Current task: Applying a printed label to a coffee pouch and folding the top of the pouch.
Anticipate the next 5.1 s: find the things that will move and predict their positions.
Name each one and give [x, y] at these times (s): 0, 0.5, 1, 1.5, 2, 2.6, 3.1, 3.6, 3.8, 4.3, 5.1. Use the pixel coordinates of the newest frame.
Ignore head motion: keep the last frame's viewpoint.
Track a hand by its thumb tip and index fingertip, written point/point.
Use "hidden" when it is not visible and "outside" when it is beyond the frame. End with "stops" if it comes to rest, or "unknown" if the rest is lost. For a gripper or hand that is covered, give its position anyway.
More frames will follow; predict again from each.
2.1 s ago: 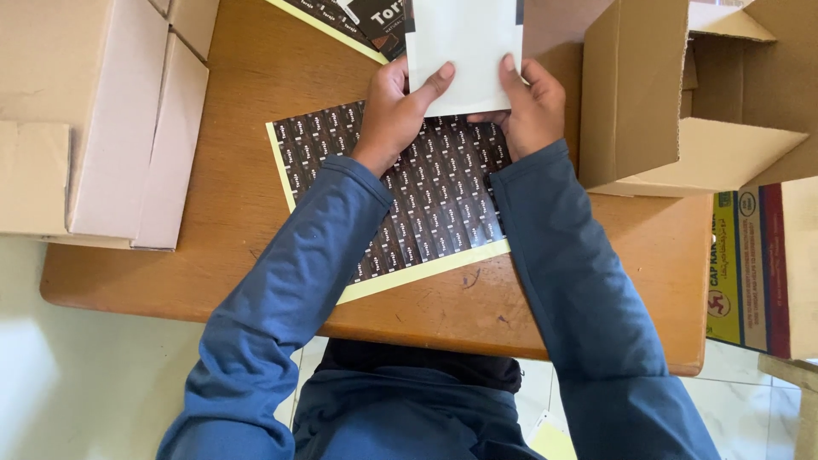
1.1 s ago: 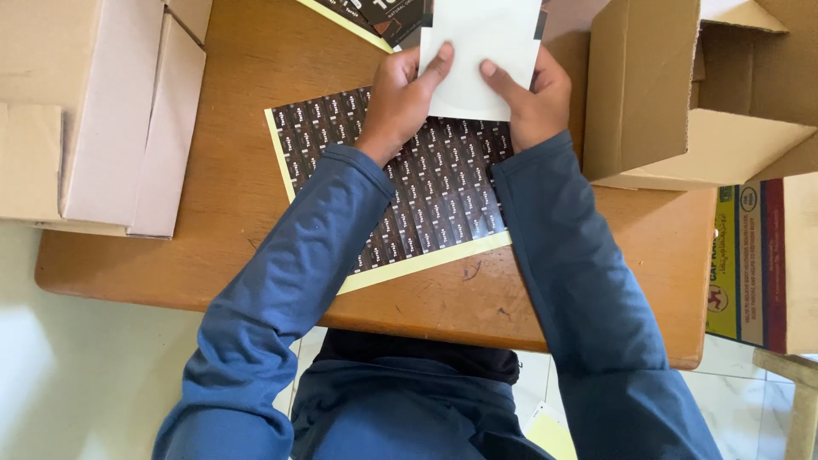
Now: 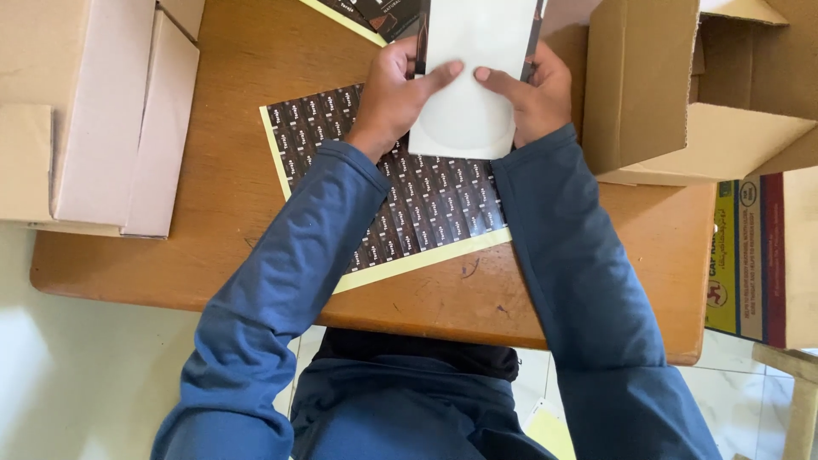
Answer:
white coffee pouch with dark label: [473, 64] [471, 77] [465, 96] [461, 118] [459, 132] [458, 136] [459, 135] [461, 131] [459, 129] [462, 124] [460, 117]
left hand: [461, 64]/[458, 47] [466, 84]/[454, 38] [467, 81]/[456, 46] [466, 76]/[451, 68] [467, 68]/[448, 81] [465, 68]/[461, 67] [467, 67]/[459, 70] [464, 62]/[462, 61] [461, 59]/[455, 61] [455, 51]/[456, 52] [442, 42]/[446, 39]
right hand: [479, 73]/[496, 45] [471, 86]/[490, 56] [470, 86]/[486, 57] [475, 78]/[485, 54] [476, 74]/[487, 77] [476, 73]/[486, 80] [476, 71]/[487, 79] [483, 67]/[489, 71] [482, 65]/[488, 69] [489, 60]/[489, 63] [500, 53]/[492, 52]

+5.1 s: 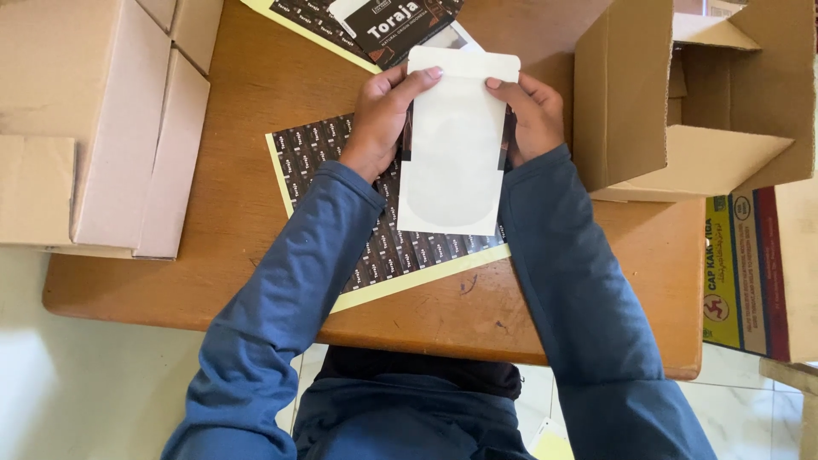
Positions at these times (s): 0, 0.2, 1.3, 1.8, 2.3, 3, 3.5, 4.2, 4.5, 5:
white coffee pouch with dark label: [455, 141] [457, 138] [448, 143] [453, 154] [457, 156] [460, 161] [465, 152] [475, 154] [474, 158] [467, 156]
left hand: [436, 73]/[440, 69] [428, 66]/[422, 80] [450, 84]/[449, 90] [454, 91]/[448, 89] [462, 91]/[447, 103] [467, 93]/[455, 102] [449, 85]/[439, 97] [451, 82]/[428, 105] [457, 88]/[448, 108] [464, 92]/[424, 122]
right hand: [491, 82]/[484, 80] [493, 81]/[488, 76] [488, 84]/[485, 85] [475, 93]/[478, 97] [476, 95]/[480, 94] [467, 99]/[476, 94] [480, 89]/[487, 97] [480, 90]/[485, 88] [475, 93]/[480, 90] [476, 92]/[478, 88]

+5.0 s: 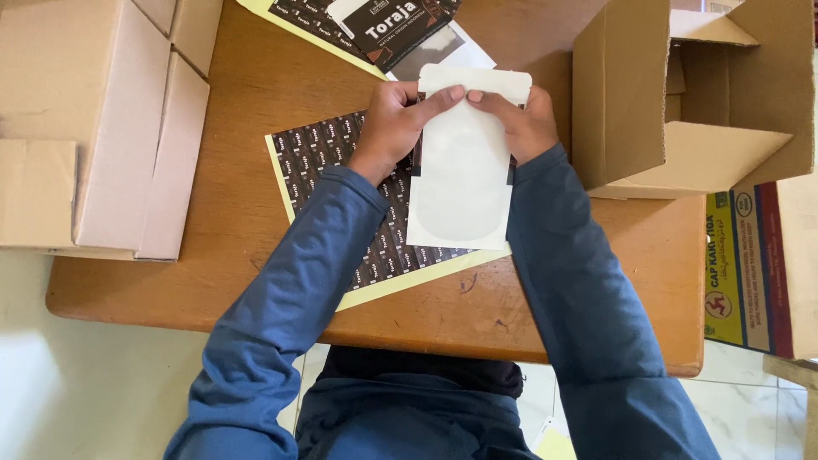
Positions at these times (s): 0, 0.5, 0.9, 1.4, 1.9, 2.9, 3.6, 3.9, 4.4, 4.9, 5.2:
white coffee pouch with dark label: [465, 156] [456, 155] [452, 154] [452, 150] [452, 149] [456, 135] [453, 147] [447, 152] [446, 152] [449, 154] [452, 159]
left hand: [461, 92]/[422, 123] [461, 96]/[446, 111] [455, 93]/[443, 105] [454, 87]/[443, 102] [453, 88]/[446, 95] [437, 71]/[443, 88] [425, 63]/[411, 109] [425, 60]/[415, 113] [430, 64]/[395, 114] [447, 78]/[419, 116] [461, 95]/[453, 97]
right hand: [473, 93]/[475, 89] [470, 95]/[476, 99] [472, 95]/[477, 94] [476, 92]/[478, 92] [481, 88]/[479, 85] [498, 76]/[503, 87] [492, 78]/[490, 99] [489, 75]/[518, 127] [478, 85]/[505, 129] [467, 97]/[476, 114] [470, 94]/[479, 118]

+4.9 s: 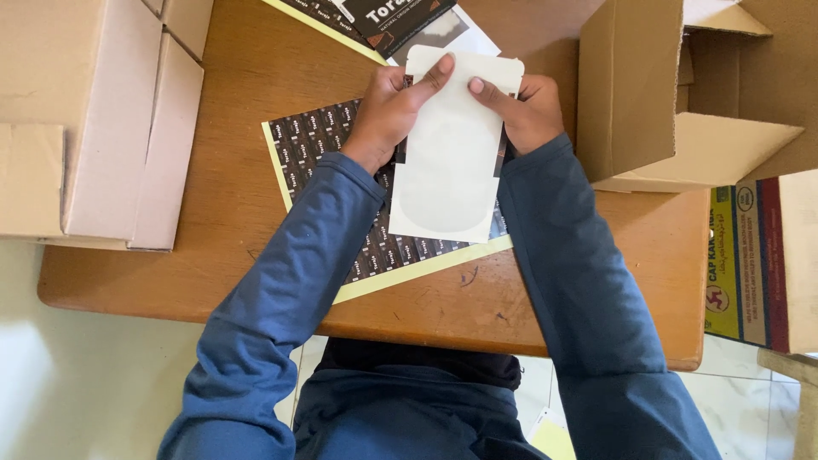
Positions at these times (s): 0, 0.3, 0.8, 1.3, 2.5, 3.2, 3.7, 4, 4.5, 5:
white coffee pouch with dark label: [452, 143] [456, 148] [452, 149] [454, 144] [457, 138] [460, 141] [461, 138] [465, 141] [469, 135] [468, 133]
left hand: [452, 63]/[422, 103] [467, 82]/[458, 84] [467, 83]/[454, 85] [459, 78]/[452, 85] [452, 68]/[456, 78] [451, 68]/[448, 82] [444, 63]/[434, 95] [449, 68]/[451, 81] [442, 61]/[450, 81] [431, 43]/[397, 96]
right hand: [472, 84]/[481, 102] [475, 81]/[484, 106] [473, 85]/[476, 86] [475, 84]/[483, 89] [478, 80]/[483, 82] [481, 80]/[486, 78] [483, 78]/[490, 83] [487, 78]/[491, 76] [491, 73]/[495, 74] [492, 71]/[500, 68]

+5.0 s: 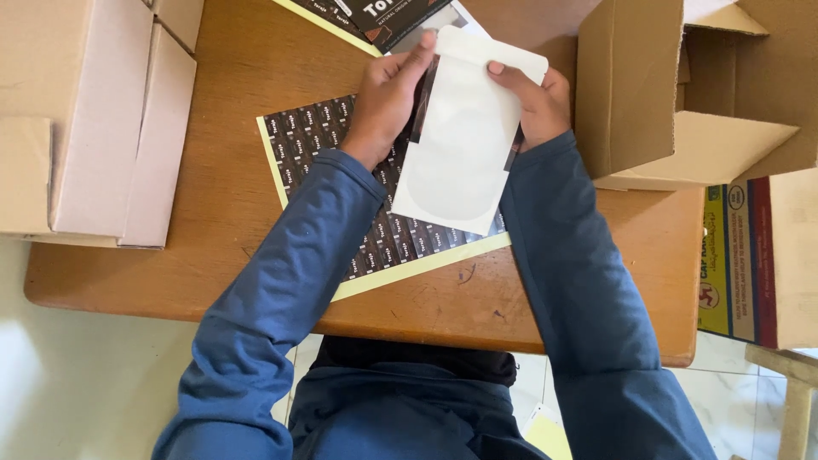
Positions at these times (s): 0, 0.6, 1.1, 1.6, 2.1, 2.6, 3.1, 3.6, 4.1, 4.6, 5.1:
white coffee pouch with dark label: [467, 129] [454, 130] [429, 130] [421, 156] [426, 148] [425, 144] [433, 145] stops
left hand: [431, 37]/[395, 91] [444, 54]/[450, 55] [432, 65]/[429, 71] [455, 101]/[430, 103] [445, 93]/[432, 95] [443, 94]/[419, 97] [420, 92]/[426, 96] [454, 86]/[437, 91] [455, 90]/[433, 87] [454, 90]/[444, 84] [440, 86]/[428, 90]
right hand: [491, 67]/[499, 64] [484, 87]/[487, 60] [466, 99]/[483, 79] [458, 94]/[464, 97] [459, 92]/[462, 86] [456, 96]/[464, 89] [459, 96]/[466, 92] [457, 94]/[460, 89] [458, 90]/[461, 92] [462, 89]/[467, 92] [466, 84]/[471, 89]

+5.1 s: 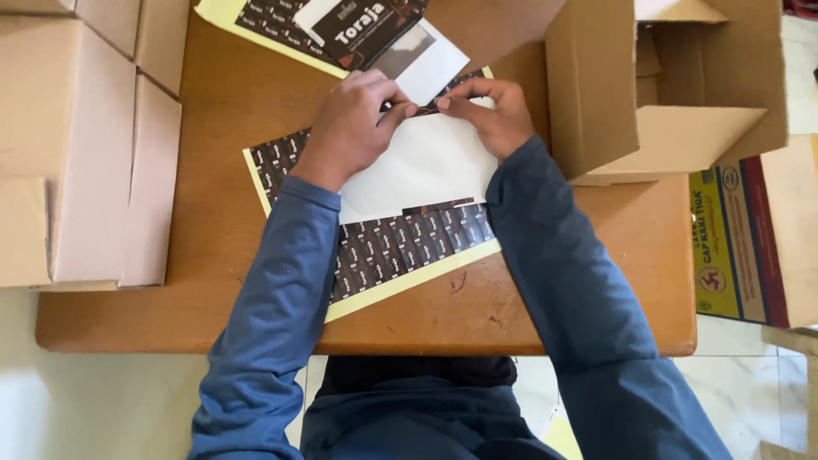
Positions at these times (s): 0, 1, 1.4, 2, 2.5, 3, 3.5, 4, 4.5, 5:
white coffee pouch with dark label: [412, 162] [410, 150] [410, 152] [410, 152] [409, 156] [411, 155] [406, 145] [410, 149] stops
left hand: [414, 106]/[403, 111] [414, 98]/[413, 96] [415, 96]/[411, 91] [427, 102]/[413, 97] [403, 106]/[422, 99] [394, 106]/[417, 94] [370, 98]/[405, 79] [432, 102]/[420, 92] [398, 98]/[417, 80] [409, 102]/[415, 82]
right hand: [438, 102]/[444, 105] [442, 100]/[447, 98] [433, 103]/[444, 102] [434, 104]/[444, 103] [437, 110]/[441, 104] [436, 102]/[443, 101] [438, 96]/[454, 107] [453, 84]/[459, 97] [463, 73]/[453, 91] [457, 83]/[453, 89]

